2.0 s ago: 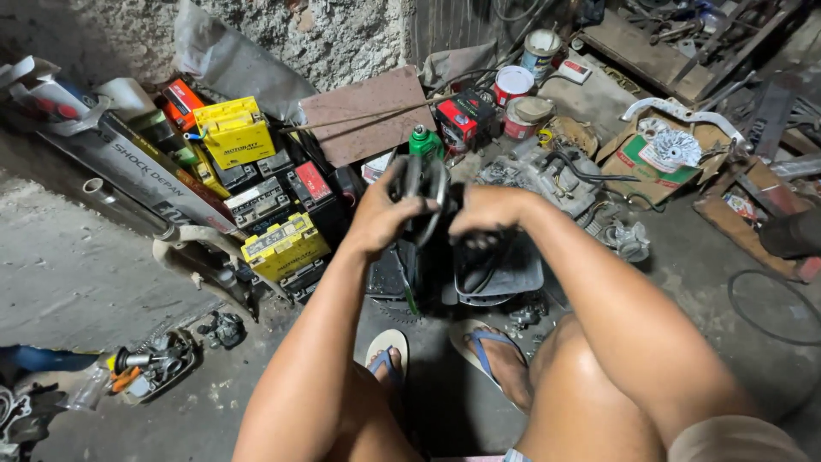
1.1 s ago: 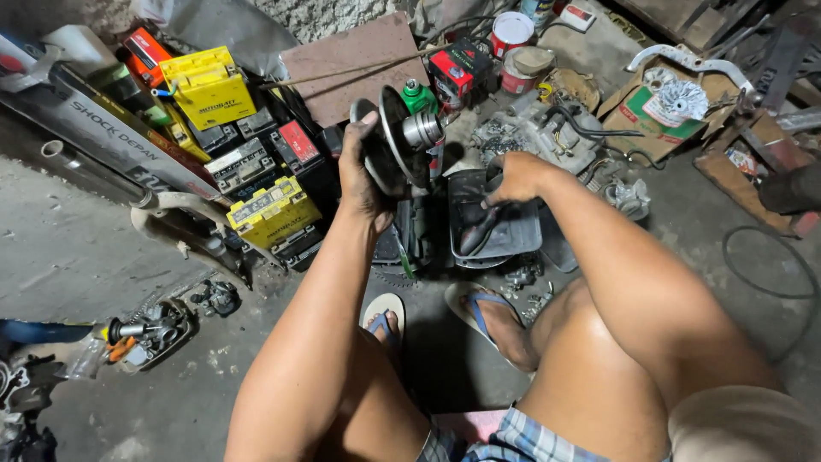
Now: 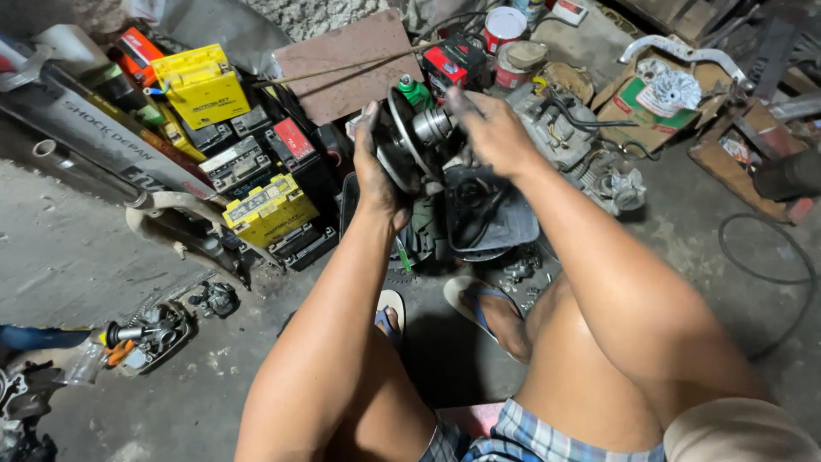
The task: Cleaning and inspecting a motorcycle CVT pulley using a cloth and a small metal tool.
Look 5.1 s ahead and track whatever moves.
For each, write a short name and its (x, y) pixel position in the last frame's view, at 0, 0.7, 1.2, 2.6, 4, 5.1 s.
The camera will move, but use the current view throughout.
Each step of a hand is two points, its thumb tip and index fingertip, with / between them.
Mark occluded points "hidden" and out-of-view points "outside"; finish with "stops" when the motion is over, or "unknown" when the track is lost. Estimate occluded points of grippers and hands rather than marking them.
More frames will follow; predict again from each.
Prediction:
metal CVT pulley: (408, 139) (476, 131) (483, 132) (498, 147) (441, 114) (469, 116)
left hand: (374, 88)/(407, 97) (472, 102)/(478, 116) (478, 91)/(494, 110) (512, 198)/(487, 103) (470, 149)/(415, 90) (496, 145)/(435, 85)
right hand: (454, 98)/(449, 107) (491, 116)/(490, 119) (489, 115)/(496, 120) (501, 100)/(489, 127) (406, 187)/(410, 190) (536, 148)/(506, 136)

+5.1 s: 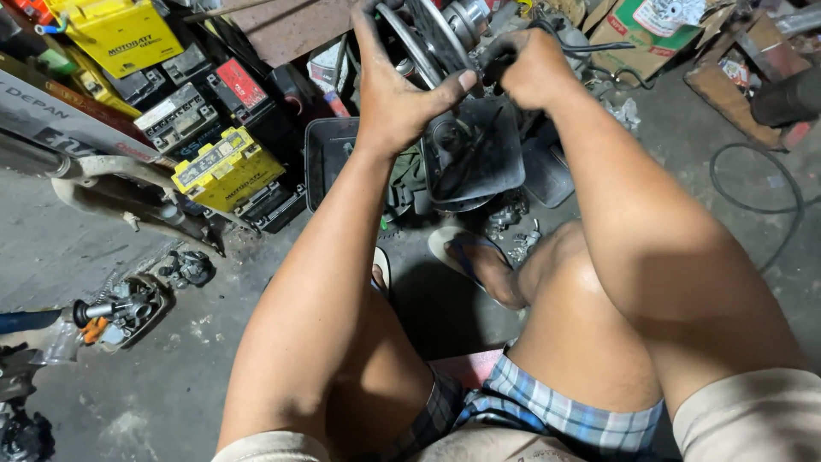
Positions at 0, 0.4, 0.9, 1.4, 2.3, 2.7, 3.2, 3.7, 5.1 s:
metal CVT pulley: (434, 38) (424, 36) (425, 49) (418, 49) (411, 47) (416, 44) (410, 67) (379, 60) (380, 65)
green-handled long-nose pliers: hidden hidden hidden hidden hidden hidden hidden (461, 174) (477, 148)
left hand: (467, 74)/outside (458, 71)/(384, 4) (462, 88)/(390, 11) (455, 84)/(376, 13) (451, 79)/(367, 10) (456, 78)/(370, 11) (411, 56)/(379, 21) (337, 34)/(355, 25) (322, 37)/(367, 29)
right hand: (517, 78)/(483, 65) (507, 80)/(509, 56) (471, 140)/(476, 124) (468, 146)/(475, 135) (467, 149)/(476, 139) (465, 158)/(475, 147) (465, 169)/(476, 157) (457, 159)/(467, 165) (480, 139)/(509, 133)

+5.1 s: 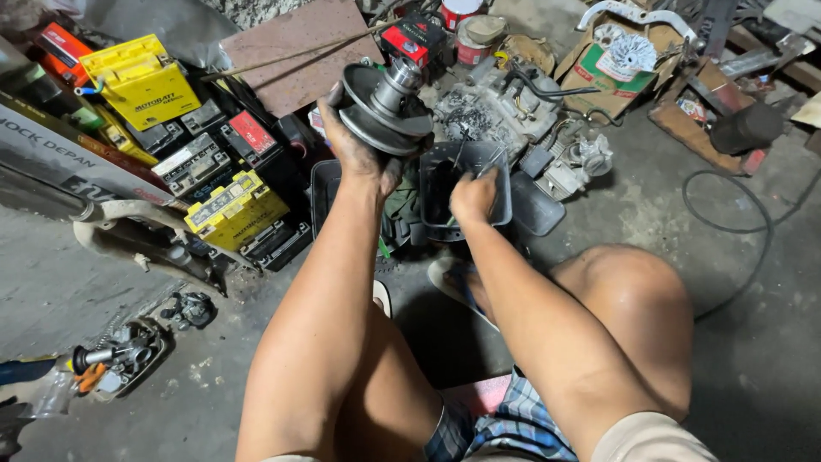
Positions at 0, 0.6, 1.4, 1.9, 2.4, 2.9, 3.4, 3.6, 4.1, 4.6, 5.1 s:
metal CVT pulley: (385, 108) (371, 108) (371, 101) (368, 102) (373, 102) (372, 104) (361, 101) (360, 100) (355, 102) (365, 98) (375, 100)
green-handled long-nose pliers: (470, 180) (442, 152) (432, 154) (430, 154) (433, 155) (432, 153) (431, 154) (454, 143) (434, 144) (439, 130) (437, 145)
left hand: (336, 86)/(373, 79) (329, 86)/(349, 79) (343, 75)/(361, 75) (338, 77)/(354, 77) (341, 72)/(361, 73) (338, 80)/(362, 75) (316, 80)/(351, 78) (309, 79)/(336, 79) (302, 81)/(329, 76) (338, 70)/(348, 69) (351, 76)/(364, 74)
right hand: (472, 172)/(498, 166) (431, 148)/(446, 126) (429, 149)/(428, 140) (419, 154)/(424, 136) (425, 156)/(434, 130) (421, 157)/(432, 129) (419, 170)/(435, 134) (457, 123)/(445, 130) (427, 156)/(422, 162) (452, 148)/(460, 148) (441, 167)/(445, 138)

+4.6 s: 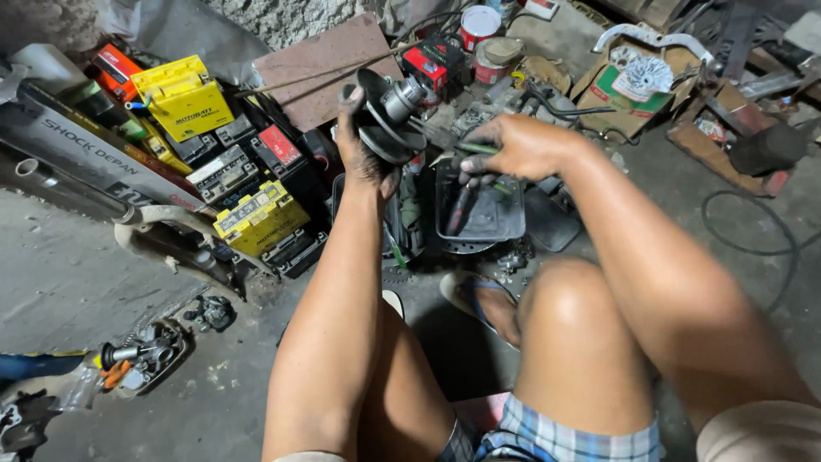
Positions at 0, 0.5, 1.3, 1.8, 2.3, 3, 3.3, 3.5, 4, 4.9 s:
metal CVT pulley: (386, 114) (396, 116) (415, 114) (424, 116) (428, 120) (429, 119) (430, 117) (428, 118) (428, 120) (414, 118)
green-handled long-nose pliers: (455, 145) (453, 159) (467, 167) (476, 167) (478, 166) (478, 168) (484, 168) (499, 196) (510, 168) (467, 95)
left hand: (362, 89)/(372, 88) (374, 94)/(386, 93) (403, 97)/(383, 76) (418, 95)/(403, 78) (403, 93)/(418, 90) (412, 93)/(418, 96) (410, 90)/(427, 96) (406, 93)/(428, 92) (413, 93)/(420, 93) (400, 102)/(395, 67)
right hand: (468, 162)/(475, 163) (456, 180)/(460, 153) (459, 176)/(457, 183) (473, 183)/(476, 173) (487, 189)/(488, 156) (469, 182)/(476, 185) (485, 184)/(487, 179) (529, 216)/(516, 222) (508, 163)/(510, 173) (434, 110)/(474, 91)

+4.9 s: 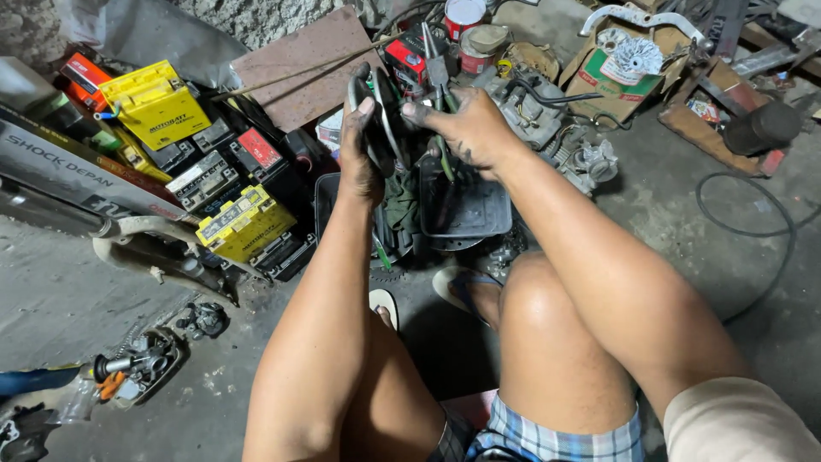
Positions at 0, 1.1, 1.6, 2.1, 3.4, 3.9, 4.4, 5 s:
metal CVT pulley: (386, 119) (399, 115) (405, 111) (404, 107) (391, 107) (410, 102) (422, 110) (393, 110)
green-handled long-nose pliers: (440, 92) (459, 150) (460, 156) (457, 155) (483, 113) (474, 92) (488, 92) (465, 133)
left hand: (368, 103)/(365, 67) (374, 89)/(401, 90) (389, 88)/(397, 84) (390, 94)/(367, 74) (377, 97)/(363, 70) (420, 127)/(375, 51) (349, 100)/(414, 93) (369, 95)/(389, 97)
right hand: (404, 111)/(449, 87) (454, 156)/(467, 166) (454, 159)/(467, 177) (451, 162)/(458, 183) (454, 112)/(469, 140) (444, 100)/(444, 97) (444, 113)/(455, 112) (452, 146)/(459, 157)

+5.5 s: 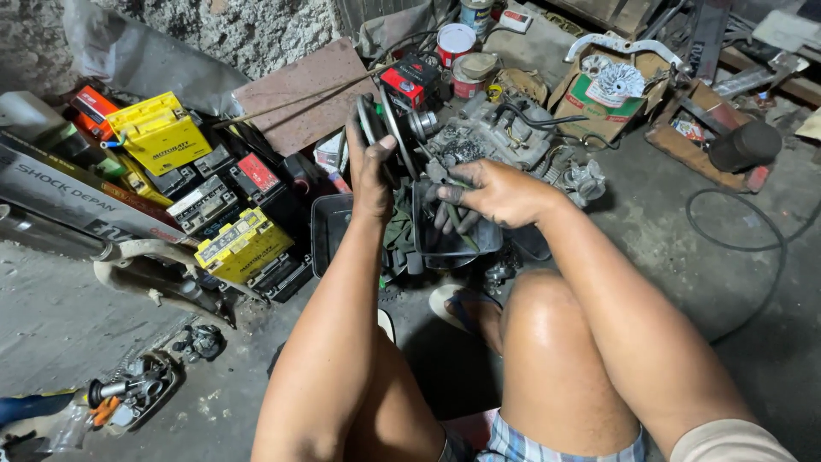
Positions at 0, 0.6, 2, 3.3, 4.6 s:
metal CVT pulley: (394, 130) (394, 126) (365, 132) (371, 137) (426, 142)
green-handled long-nose pliers: (445, 185) (450, 182) (470, 207) hidden hidden
left hand: (387, 135)/(351, 98) (397, 135)/(349, 89) (339, 125)/(356, 122) (346, 129)/(367, 129) (397, 125)/(413, 127)
right hand: (440, 191)/(448, 206) (440, 186)/(448, 206) (462, 205)/(470, 208) (401, 185)/(411, 174) (424, 189)/(432, 86)

